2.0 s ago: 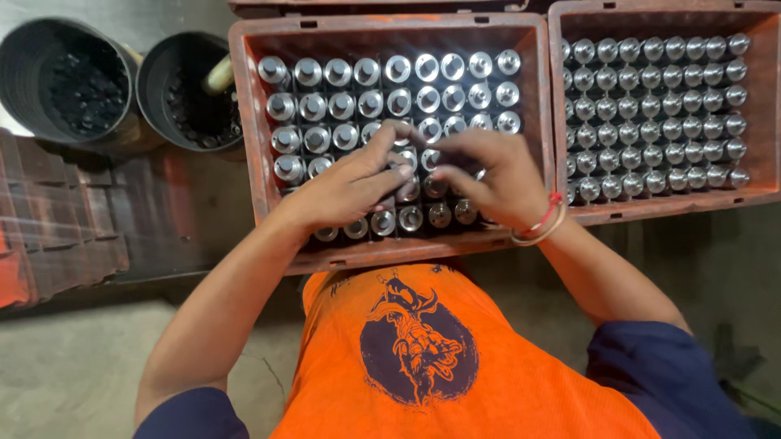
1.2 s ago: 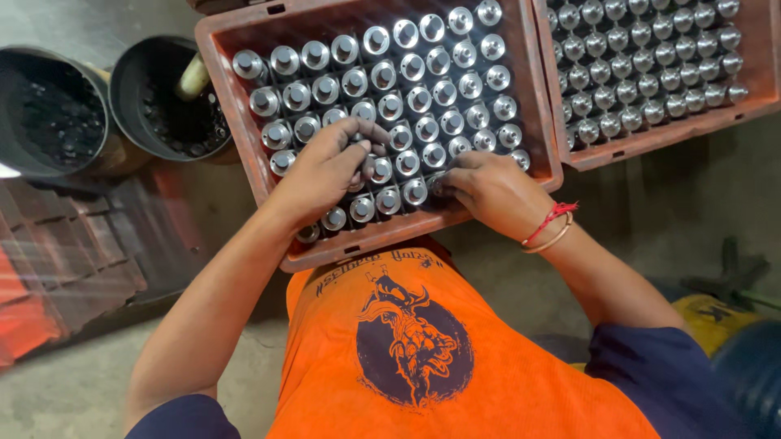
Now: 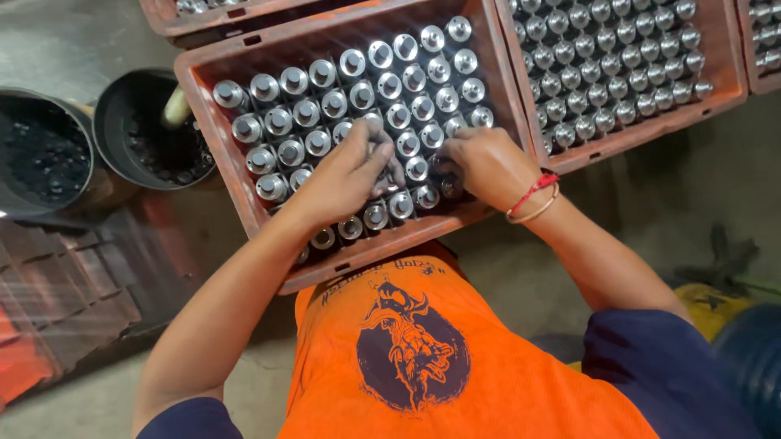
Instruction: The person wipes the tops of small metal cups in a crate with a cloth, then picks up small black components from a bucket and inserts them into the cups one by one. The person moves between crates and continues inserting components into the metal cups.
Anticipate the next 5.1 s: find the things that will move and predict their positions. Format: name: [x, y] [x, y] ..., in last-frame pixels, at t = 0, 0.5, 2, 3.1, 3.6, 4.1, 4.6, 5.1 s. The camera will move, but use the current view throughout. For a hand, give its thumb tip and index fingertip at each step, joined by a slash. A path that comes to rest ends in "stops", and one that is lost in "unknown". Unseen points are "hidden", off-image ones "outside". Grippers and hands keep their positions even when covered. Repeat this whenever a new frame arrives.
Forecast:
handful of small black components: [382, 171] [410, 161] [380, 135] [364, 80] [274, 117] [320, 74] [321, 92] [302, 95]
left hand: [392, 147]/[391, 149] [431, 153]/[409, 176] [387, 115]/[396, 109] [381, 60]/[386, 77] [265, 112]/[282, 90] [334, 53]/[322, 54] [328, 89]/[327, 78] [311, 87]/[326, 65]
right hand: [446, 168]/[449, 161] [431, 180]/[436, 152] [442, 60]/[439, 45] [382, 83]/[382, 53] [344, 104]/[337, 91] [349, 79]/[349, 45] [374, 120]/[369, 102] [367, 125]/[366, 120]

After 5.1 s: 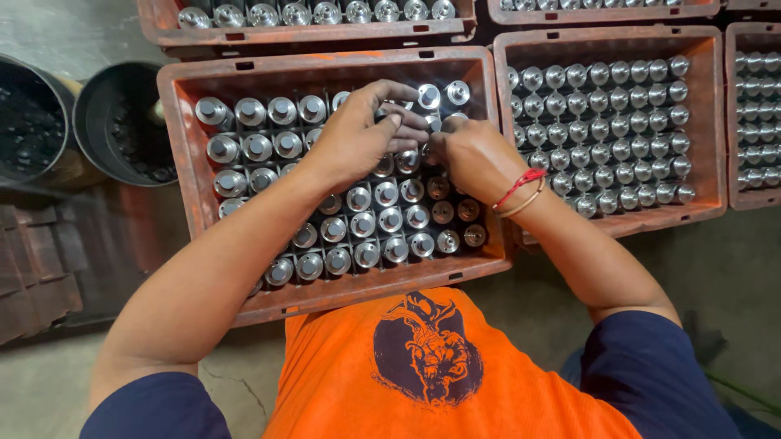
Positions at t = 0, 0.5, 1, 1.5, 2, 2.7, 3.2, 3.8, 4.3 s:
handful of small black components: [388, 119] [409, 138] [397, 144] [382, 142] [388, 150] [389, 140] [393, 147] [400, 169] [417, 158]
left hand: [400, 115]/[416, 98] [422, 144]/[433, 98] [396, 141]/[402, 132] [377, 129]/[384, 126] [386, 137]/[391, 135] [384, 134]/[389, 125] [384, 142]/[393, 136] [412, 157]/[407, 159] [428, 158]/[425, 120]
right hand: [437, 158]/[436, 152] [430, 161]/[427, 136] [442, 197]/[430, 182] [426, 187]/[425, 177] [414, 201]/[411, 194] [415, 208]/[410, 190] [436, 184]/[440, 170] [442, 200]/[431, 190] [421, 183]/[427, 141]

